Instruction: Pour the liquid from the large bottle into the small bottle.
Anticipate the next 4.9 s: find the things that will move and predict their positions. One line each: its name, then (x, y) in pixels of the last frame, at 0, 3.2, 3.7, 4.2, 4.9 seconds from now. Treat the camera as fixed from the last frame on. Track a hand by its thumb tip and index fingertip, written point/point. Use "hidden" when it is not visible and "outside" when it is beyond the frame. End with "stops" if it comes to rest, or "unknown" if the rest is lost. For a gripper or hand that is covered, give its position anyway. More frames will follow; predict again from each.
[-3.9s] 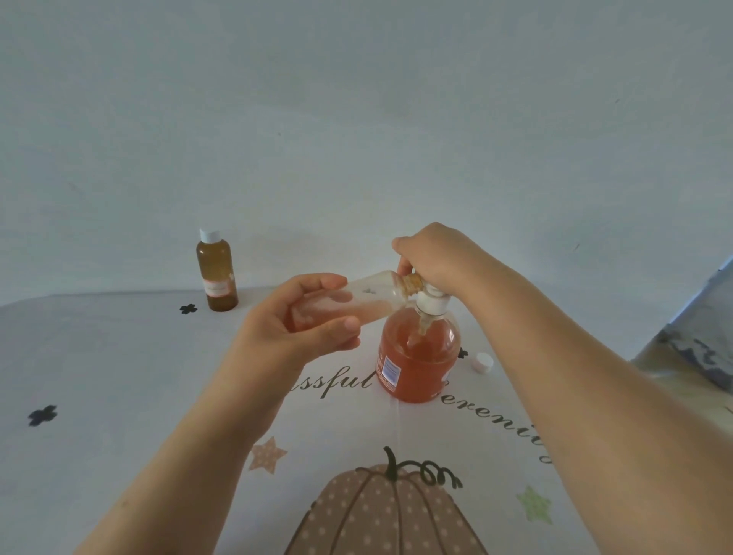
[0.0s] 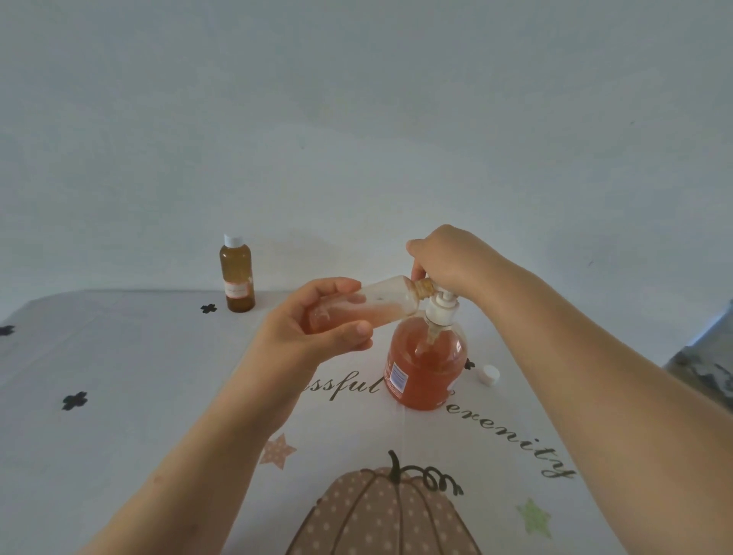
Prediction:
right hand: (429, 263)/(417, 279) (426, 256)/(418, 268) (425, 246)/(421, 272) (414, 252)/(414, 276) (406, 249)/(415, 273)

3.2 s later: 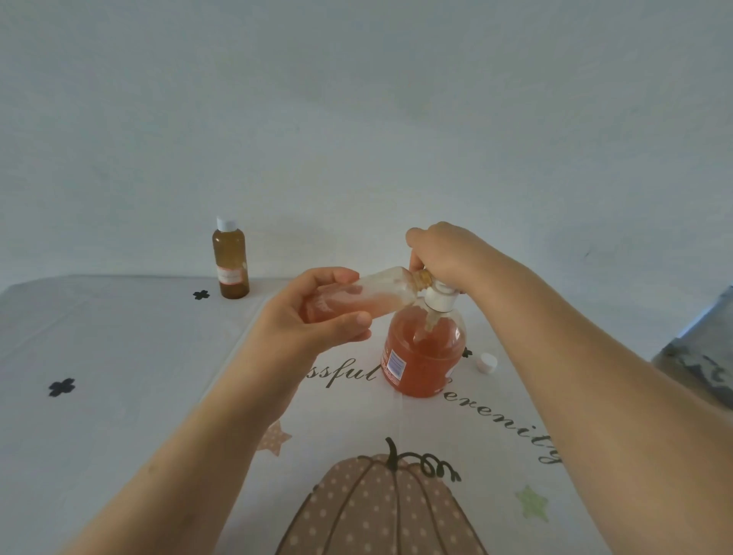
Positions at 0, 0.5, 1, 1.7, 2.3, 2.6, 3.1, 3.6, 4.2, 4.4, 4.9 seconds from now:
right hand: (425, 243)/(416, 255) (425, 233)/(419, 259) (413, 239)/(413, 264) (405, 236)/(414, 261) (403, 234)/(411, 267) (400, 227)/(412, 271) (396, 231)/(410, 273) (411, 221)/(406, 248) (416, 232)/(413, 254) (420, 224)/(414, 244) (422, 247)/(412, 258)

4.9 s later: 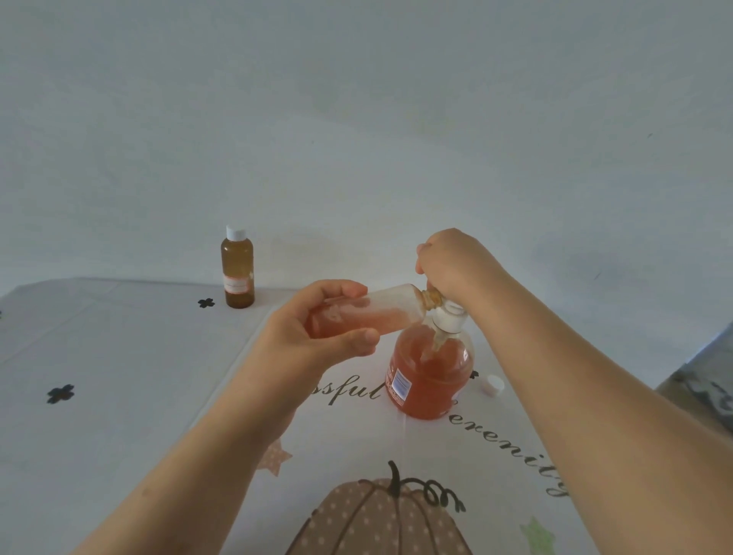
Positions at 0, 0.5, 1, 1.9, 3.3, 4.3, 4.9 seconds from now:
right hand: (431, 264)/(420, 274) (431, 245)/(423, 256) (435, 257)/(430, 269) (437, 255)/(426, 265) (432, 231)/(425, 266) (432, 238)/(422, 268) (433, 243)/(422, 270)

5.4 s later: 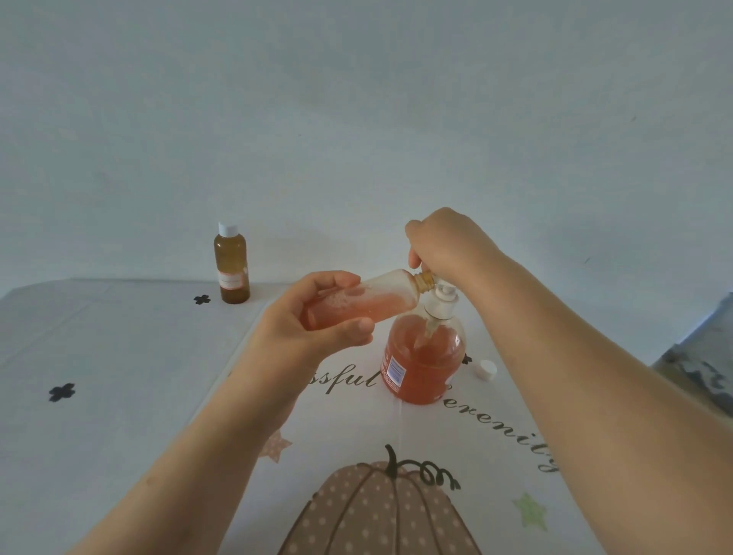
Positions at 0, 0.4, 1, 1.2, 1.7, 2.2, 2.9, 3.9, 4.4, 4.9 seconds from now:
small clear plastic bottle: (365, 301) (366, 300) (364, 299) (365, 298) (365, 305) (380, 306) stops
left hand: (372, 331)/(361, 287) (372, 330)/(361, 285) (371, 329)/(360, 284) (372, 330)/(361, 284) (376, 336)/(368, 285) (380, 337)/(386, 292) (387, 337)/(382, 287) (379, 333)/(373, 282) (376, 336)/(371, 287) (383, 333)/(374, 283)
right hand: (421, 232)/(413, 258) (424, 233)/(414, 258) (430, 235)/(419, 259) (424, 235)/(415, 257) (425, 249)/(412, 266) (426, 243)/(414, 257) (442, 239)/(438, 245) (433, 240)/(427, 253) (437, 253)/(432, 262) (436, 246)/(432, 256)

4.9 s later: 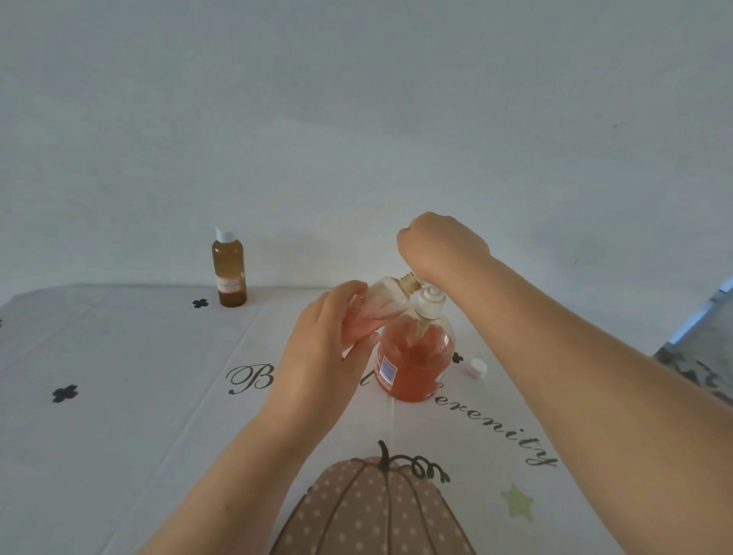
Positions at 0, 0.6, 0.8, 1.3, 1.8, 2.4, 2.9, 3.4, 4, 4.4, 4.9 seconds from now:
right hand: (425, 250)/(421, 260) (422, 251)/(414, 263) (423, 250)/(417, 262) (422, 252)/(418, 265) (421, 246)/(416, 260) (423, 257)/(417, 267) (419, 254)/(410, 265) (419, 250)/(410, 262) (429, 270)/(410, 270) (420, 255)/(409, 264) (424, 265)/(409, 273)

